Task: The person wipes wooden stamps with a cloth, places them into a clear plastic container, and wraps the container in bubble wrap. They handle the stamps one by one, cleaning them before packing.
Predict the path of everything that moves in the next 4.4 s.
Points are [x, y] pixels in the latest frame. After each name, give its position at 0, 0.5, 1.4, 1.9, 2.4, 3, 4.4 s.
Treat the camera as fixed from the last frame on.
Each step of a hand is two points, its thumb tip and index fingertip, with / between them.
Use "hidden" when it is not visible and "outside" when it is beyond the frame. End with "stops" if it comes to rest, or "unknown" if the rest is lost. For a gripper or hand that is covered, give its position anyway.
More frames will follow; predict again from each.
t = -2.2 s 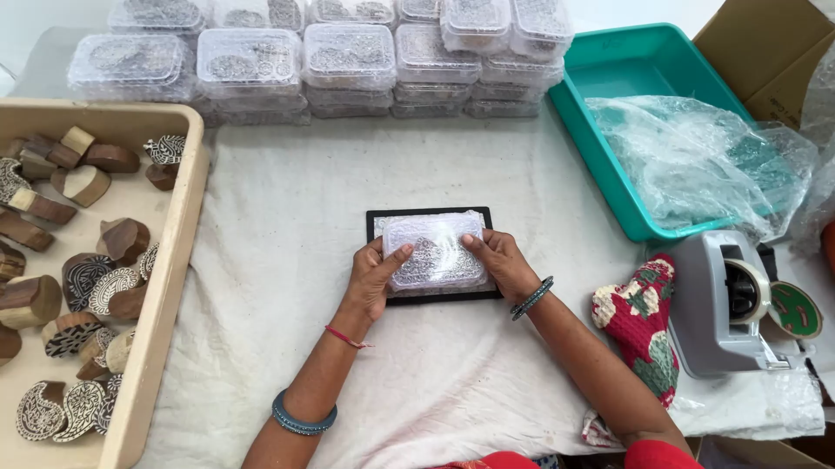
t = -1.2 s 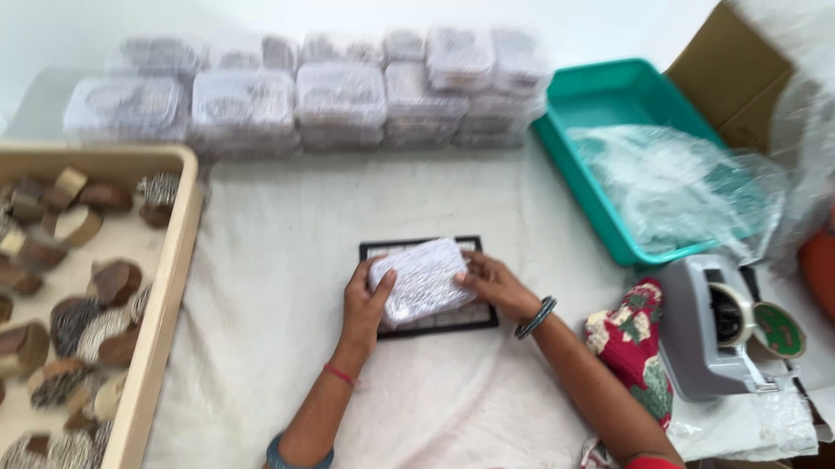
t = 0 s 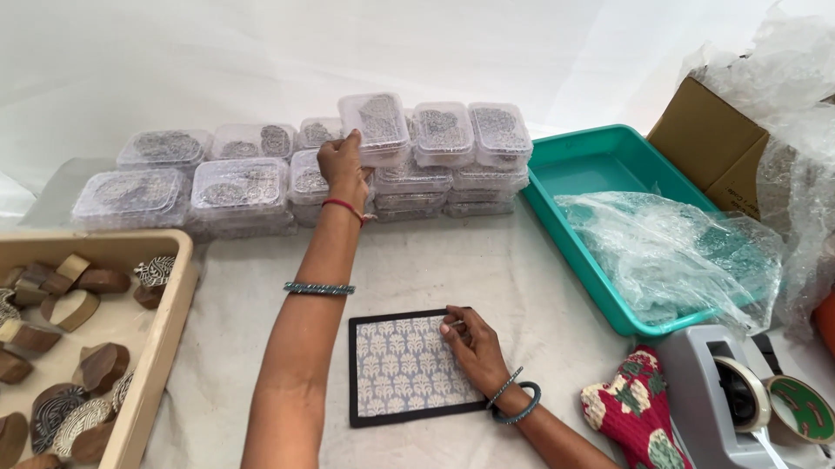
left hand: [354, 128]/[350, 137] [363, 126]/[360, 140] [409, 158]/[398, 123] [403, 187]/[393, 153] [396, 363]/[384, 334] [386, 371]/[381, 338] [374, 363]/[373, 345]
right hand: [442, 326]/[446, 309] [442, 328]/[444, 315] [443, 331]/[443, 321] [442, 331]/[441, 322] [435, 333]/[436, 321] [432, 334]/[433, 323] [429, 345]/[428, 332]

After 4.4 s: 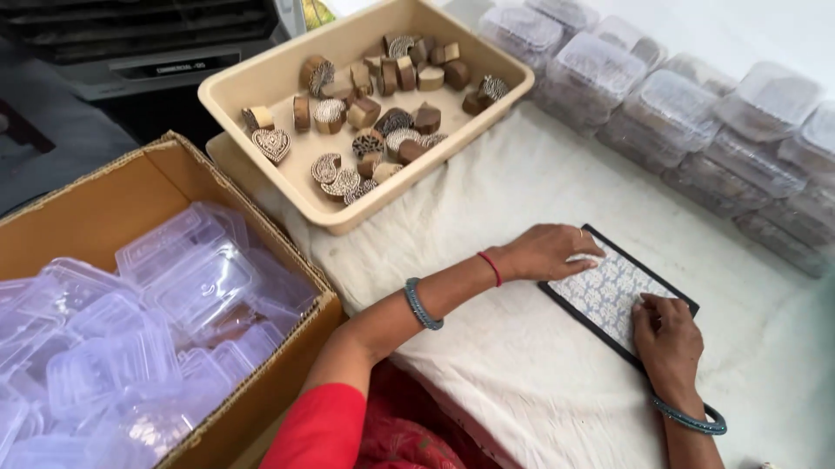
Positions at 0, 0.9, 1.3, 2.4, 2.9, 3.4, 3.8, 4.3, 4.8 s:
red floral cloth: outside outside outside outside outside [639, 292] [616, 306] [603, 312] [640, 320]
round wooden stamp with petal carving: [317, 74] [326, 63] [390, 22] [621, 286] [625, 298] [618, 298] [615, 291] [608, 288] [624, 290]
left hand: [597, 269]/[602, 260] [331, 75]/[325, 61] [377, 6]/[370, 11] [604, 257]/[639, 274] [613, 258]/[645, 290] [617, 263]/[629, 289] [615, 259]/[635, 289] [604, 257]/[624, 285] [611, 256]/[632, 294]
right hand: [639, 305]/[644, 298] [641, 311]/[647, 306] [630, 307]/[632, 303] outside outside [650, 297]/[676, 279] [625, 308]/[639, 292] [617, 317]/[631, 300] [611, 309]/[658, 291]

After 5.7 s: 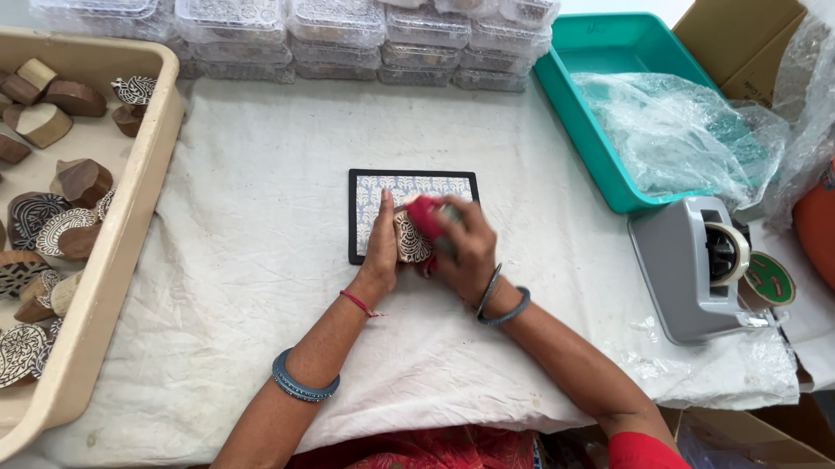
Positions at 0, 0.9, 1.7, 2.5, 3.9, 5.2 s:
red floral cloth: [431, 219] [443, 210] [448, 215] [427, 232] [450, 211] [454, 192]
round wooden stamp with petal carving: [412, 234] [409, 196] [415, 217] [415, 187] [417, 202] [424, 205]
left hand: [384, 193]/[424, 205] [403, 194]/[409, 166] [375, 185]/[423, 204] [394, 188]/[414, 190] [424, 208]/[415, 189] [425, 209]/[420, 179]
right hand: [431, 232]/[430, 209] [426, 225]/[443, 191] [416, 248]/[435, 191] [422, 255]/[425, 217] [440, 206]/[444, 179] [441, 229]/[453, 167]

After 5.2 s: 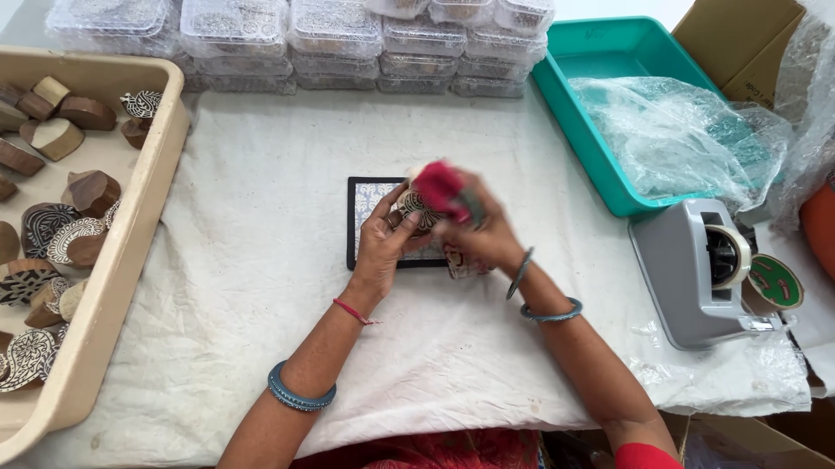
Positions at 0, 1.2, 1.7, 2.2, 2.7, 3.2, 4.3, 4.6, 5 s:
red floral cloth: [445, 195] [441, 202] [439, 202] [469, 202] [445, 201] [445, 225] [473, 188] [479, 188] [480, 200]
round wooden stamp with petal carving: [416, 210] [412, 203] [413, 200] [438, 182] [421, 175] [430, 172] [443, 185] [447, 186] [456, 191]
left hand: [417, 213]/[412, 184] [401, 204]/[409, 186] [408, 203]/[398, 204] [435, 181]/[425, 176] [419, 181]/[416, 173] [433, 184]/[404, 149] [453, 195]/[437, 167] [458, 200]/[438, 172] [460, 206]/[446, 184]
right hand: [433, 232]/[443, 171] [425, 230]/[445, 182] [414, 233]/[445, 182] [459, 208]/[480, 179] [439, 228]/[440, 202] [448, 243]/[445, 225] [487, 185]/[485, 171] [497, 179]/[493, 171] [503, 185]/[492, 175]

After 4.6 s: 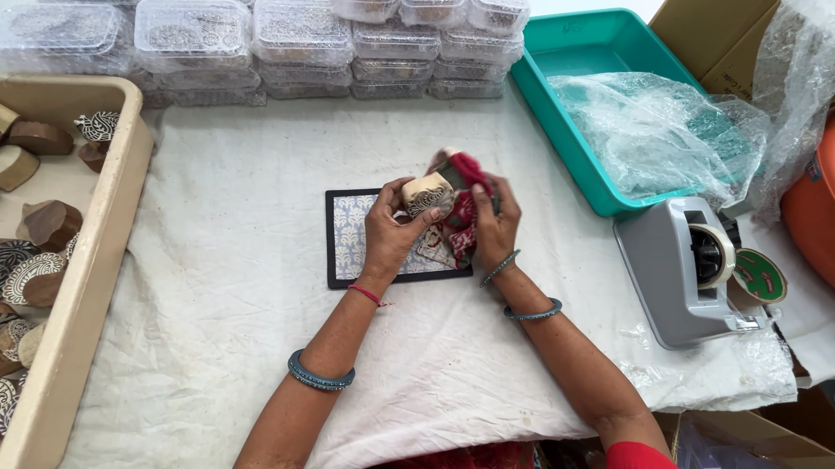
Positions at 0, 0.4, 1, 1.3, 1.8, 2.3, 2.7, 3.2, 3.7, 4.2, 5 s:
red floral cloth: [461, 195] [461, 208] [598, 272] stops
round wooden stamp with petal carving: [427, 197] [436, 200] [419, 200] [433, 202] [483, 208] [480, 196] stops
oblong wooden stamp with fine carving: hidden hidden hidden hidden outside outside outside outside outside [245, 223] [371, 220]
left hand: [439, 210]/[418, 182] [441, 216]/[426, 194] [409, 203]/[400, 182] [396, 216]/[384, 197] [390, 251]/[389, 239] [286, 300]/[280, 269] outside outside outside [278, 234]/[246, 209] [352, 192]/[387, 199]
right hand: [478, 186]/[473, 178] [483, 192]/[472, 182] [448, 246]/[465, 179] [432, 227]/[431, 173] [470, 218]/[473, 171] [393, 238]/[388, 201] [400, 231]/[397, 200] [403, 229]/[402, 202] [397, 231]/[395, 203] [382, 242]/[382, 215] [393, 247]/[390, 222]

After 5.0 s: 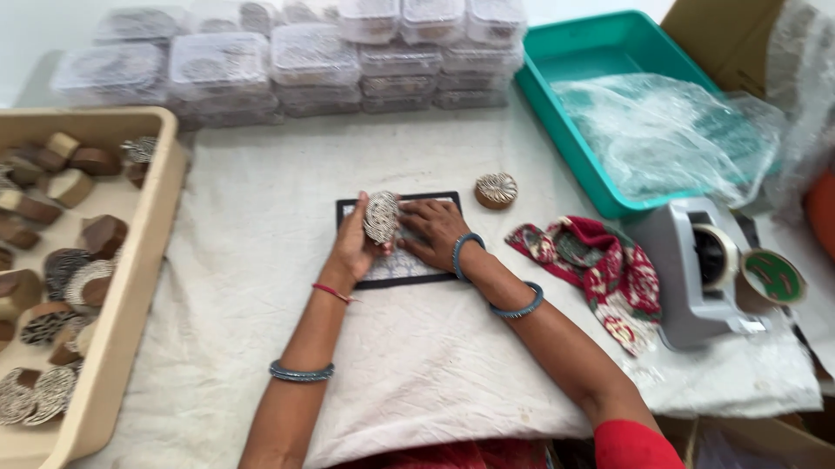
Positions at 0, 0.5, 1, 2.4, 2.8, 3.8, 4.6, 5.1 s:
red floral cloth: [598, 267] [587, 264] [558, 229] [397, 252] [377, 244] [423, 231] [418, 230] [415, 231]
left hand: [362, 192]/[397, 198] [353, 197]/[387, 194] [354, 200]/[389, 201] [339, 200]/[374, 190] [346, 204]/[377, 215] [382, 217]/[370, 217] [393, 220]/[390, 188] [393, 218]/[391, 195]
right hand: [403, 244]/[400, 220] [530, 243]/[549, 209] [562, 239]/[566, 215] [414, 272]/[390, 239] [372, 240]/[375, 200] [420, 214]/[418, 192] [415, 220]/[411, 191] [414, 225]/[405, 199]

